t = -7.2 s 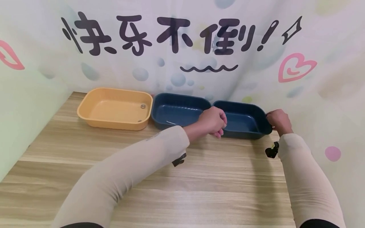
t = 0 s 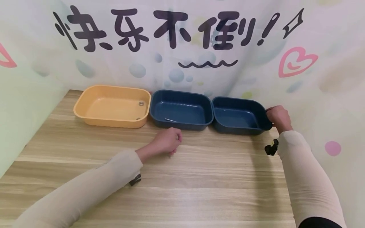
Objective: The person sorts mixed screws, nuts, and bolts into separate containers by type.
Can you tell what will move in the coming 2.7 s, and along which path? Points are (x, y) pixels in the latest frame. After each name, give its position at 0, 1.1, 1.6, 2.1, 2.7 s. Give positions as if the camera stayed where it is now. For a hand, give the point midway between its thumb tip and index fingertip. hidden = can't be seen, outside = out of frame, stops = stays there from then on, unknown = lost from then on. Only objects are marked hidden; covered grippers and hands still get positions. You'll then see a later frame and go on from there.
small metal screw: (179, 137) (234, 131) (243, 116) hidden hidden
left hand: (178, 142) (231, 136) (241, 121) (236, 111) (234, 109)

